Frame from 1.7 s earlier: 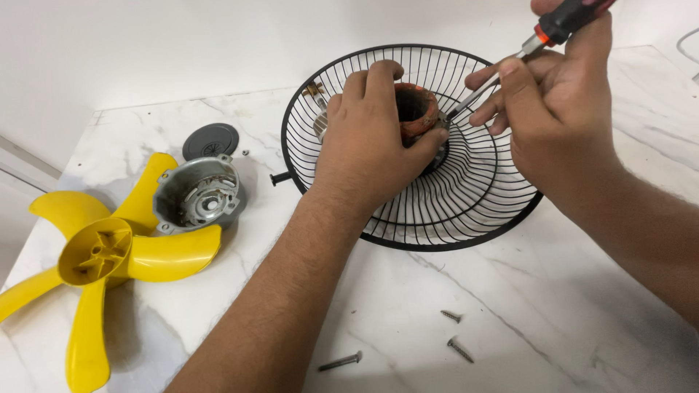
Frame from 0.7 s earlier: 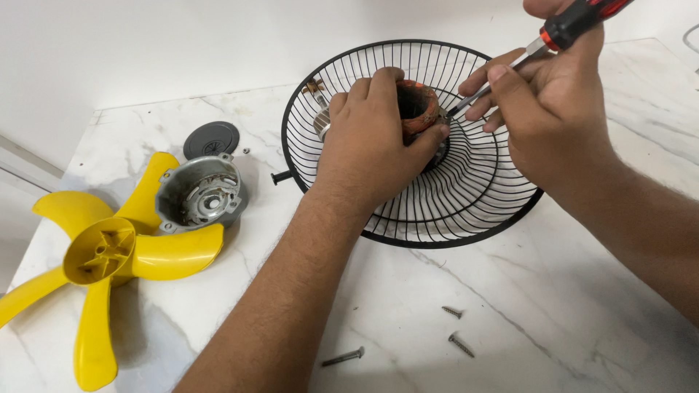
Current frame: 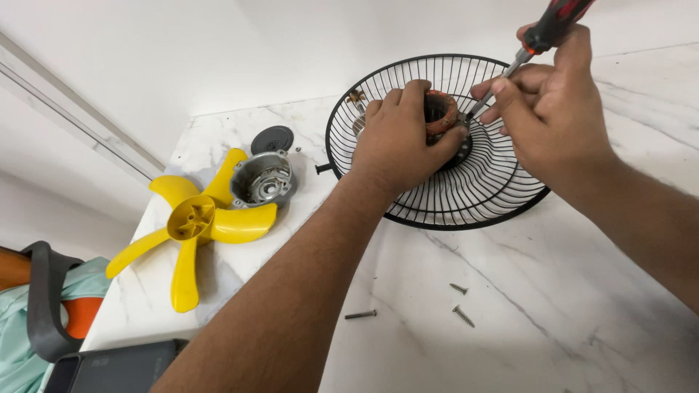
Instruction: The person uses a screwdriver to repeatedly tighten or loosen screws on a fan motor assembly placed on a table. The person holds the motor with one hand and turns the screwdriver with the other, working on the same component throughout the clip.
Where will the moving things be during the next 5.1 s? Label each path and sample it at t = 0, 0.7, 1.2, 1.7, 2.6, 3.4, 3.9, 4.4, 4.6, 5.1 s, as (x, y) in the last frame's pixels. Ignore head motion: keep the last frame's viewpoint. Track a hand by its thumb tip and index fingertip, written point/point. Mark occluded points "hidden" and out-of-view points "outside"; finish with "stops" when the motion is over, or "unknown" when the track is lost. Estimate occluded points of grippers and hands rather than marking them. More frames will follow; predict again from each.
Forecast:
red and black handled screwdriver: (525, 55) (539, 57) (540, 61) (525, 54) (534, 50) (528, 49) (518, 47) (531, 52) (546, 52) (526, 57)
right hand: (502, 80)/(528, 39) (504, 81)/(525, 47) (508, 82)/(526, 58) (498, 85)/(502, 70) (486, 99)/(501, 85) (495, 95)/(489, 91) (484, 97)/(489, 92) (482, 101)/(494, 93) (495, 84)/(505, 82) (486, 97)/(497, 85)

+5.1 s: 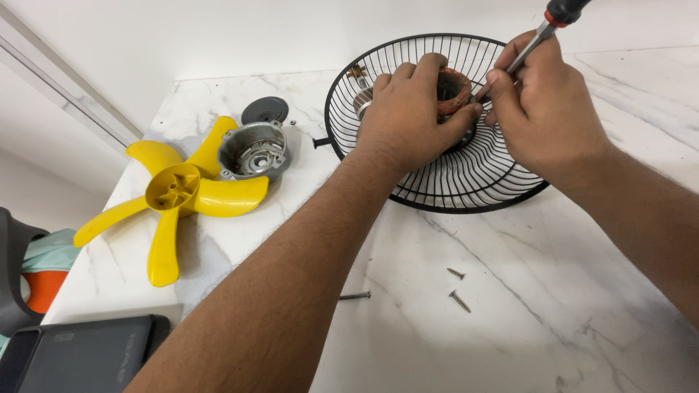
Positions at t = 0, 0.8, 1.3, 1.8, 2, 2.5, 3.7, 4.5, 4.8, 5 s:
red and black handled screwdriver: (542, 34) (519, 28) (521, 31) (532, 30) (531, 27) (530, 22) (515, 30) (528, 42) (536, 40) (533, 39)
right hand: (497, 75)/(509, 64) (494, 74)/(489, 71) (500, 72)/(488, 72) (498, 69)/(492, 58) (495, 70)/(494, 65) (509, 56)/(490, 54) (500, 61)/(498, 55) (495, 69)/(504, 64) (510, 71)/(503, 58) (496, 75)/(503, 64)

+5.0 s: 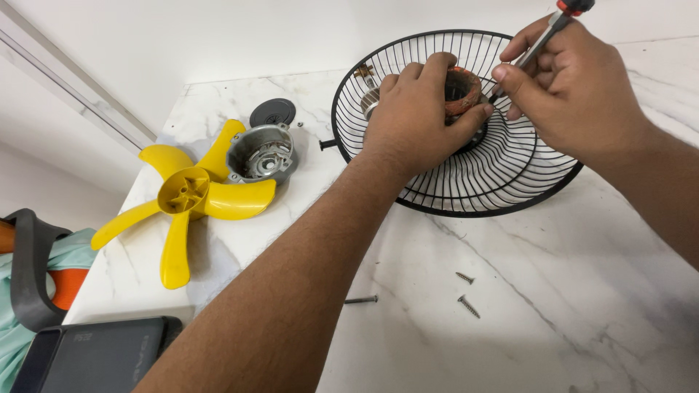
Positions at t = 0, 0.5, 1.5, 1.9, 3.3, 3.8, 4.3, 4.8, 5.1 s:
red and black handled screwdriver: (547, 35) (537, 35) (537, 42) (527, 43) (508, 76) (506, 83) (514, 74) (507, 74) (510, 70)
right hand: (508, 73)/(515, 61) (511, 64)/(511, 51) (527, 49)/(513, 42) (506, 52)/(513, 55) (522, 49)/(513, 50) (522, 50)/(514, 60) (538, 36)/(517, 59) (515, 42)/(509, 56) (530, 35)/(517, 56)

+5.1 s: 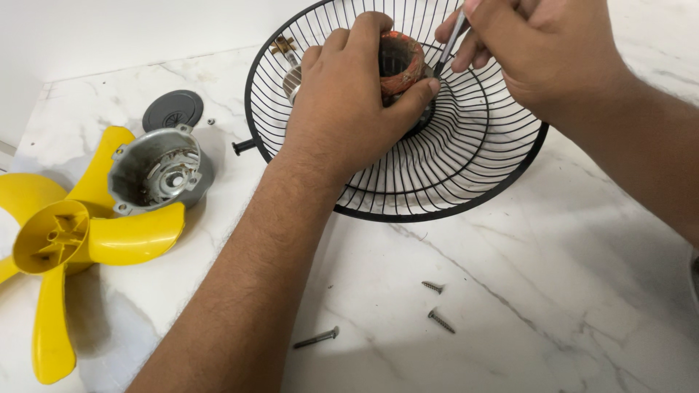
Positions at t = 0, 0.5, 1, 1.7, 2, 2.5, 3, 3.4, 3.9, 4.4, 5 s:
red and black handled screwdriver: (454, 35) (463, 30) (456, 38) (461, 17) (455, 31) (454, 42) (454, 39) (459, 14) (466, 1) outside (477, 3)
right hand: outside/(461, 18) outside/(462, 14) (461, 2)/(461, 15) (451, 21)/(459, 31) (469, 15)/(455, 3) (461, 10)/(446, 8) (455, 10)/outside (458, 19)/(455, 4) (448, 29)/(445, 23) (462, 25)/(454, 18) (454, 27)/(453, 18)

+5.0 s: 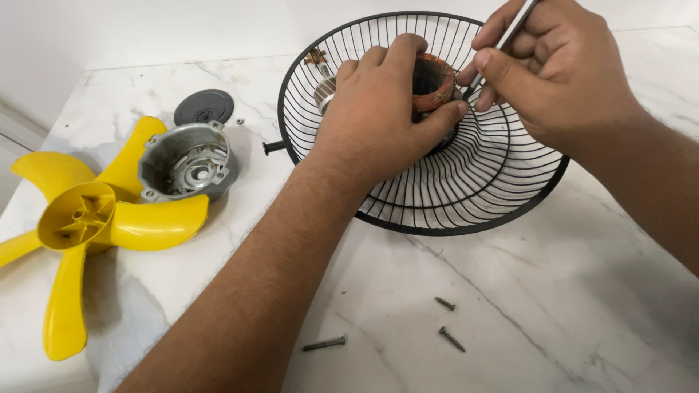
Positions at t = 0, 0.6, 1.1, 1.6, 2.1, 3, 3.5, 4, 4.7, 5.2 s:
red and black handled screwdriver: (509, 34) (506, 32) (485, 61) (509, 44) (515, 34) (533, 2) outside outside outside (522, 7)
right hand: (485, 54)/(485, 46) (492, 58)/(487, 44) (487, 56)/(477, 45) (499, 50)/(492, 45) (507, 36)/(492, 42) (489, 40)/(492, 8) (489, 39)/(495, 30) (500, 36)/(492, 25) (495, 35)/(482, 31) (517, 22)/(478, 23)

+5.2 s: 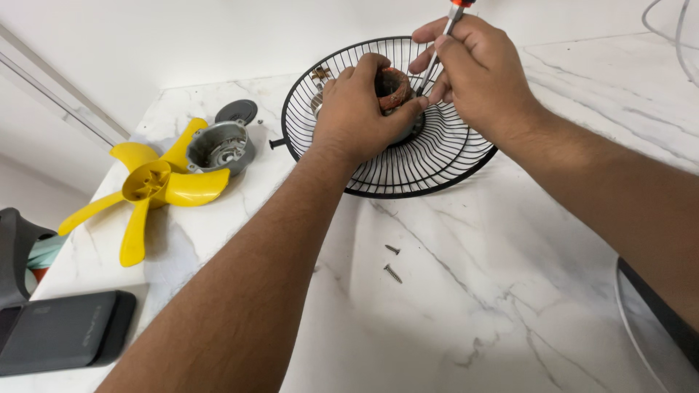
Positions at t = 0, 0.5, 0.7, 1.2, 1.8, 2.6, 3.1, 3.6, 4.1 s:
red and black handled screwdriver: (449, 28) (428, 38) (429, 39) (438, 35) (440, 37) (451, 33) (434, 37) stops
right hand: (445, 40)/(420, 42) (422, 45)/(415, 51) (423, 43)/(418, 38) (419, 51)/(427, 47) (422, 40)/(436, 37) (437, 50)/(431, 39) (421, 50)/(421, 51) (419, 49)/(421, 49) (424, 55)/(429, 53)

